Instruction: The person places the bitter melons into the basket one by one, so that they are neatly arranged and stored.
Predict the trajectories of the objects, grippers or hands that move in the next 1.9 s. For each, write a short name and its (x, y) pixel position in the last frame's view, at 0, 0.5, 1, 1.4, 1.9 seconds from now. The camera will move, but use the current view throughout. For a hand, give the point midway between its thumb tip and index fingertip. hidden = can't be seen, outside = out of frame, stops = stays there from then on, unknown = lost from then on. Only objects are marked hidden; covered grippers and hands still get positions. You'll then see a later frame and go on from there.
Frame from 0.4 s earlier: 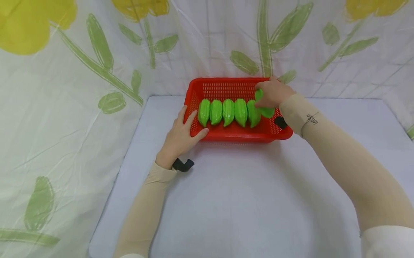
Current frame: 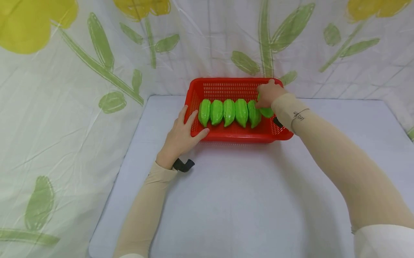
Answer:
green bitter melon: (265, 106) (267, 111) (267, 112) (266, 113) (265, 116)
right hand: (255, 100) (259, 104) (258, 106) (258, 105) (256, 109)

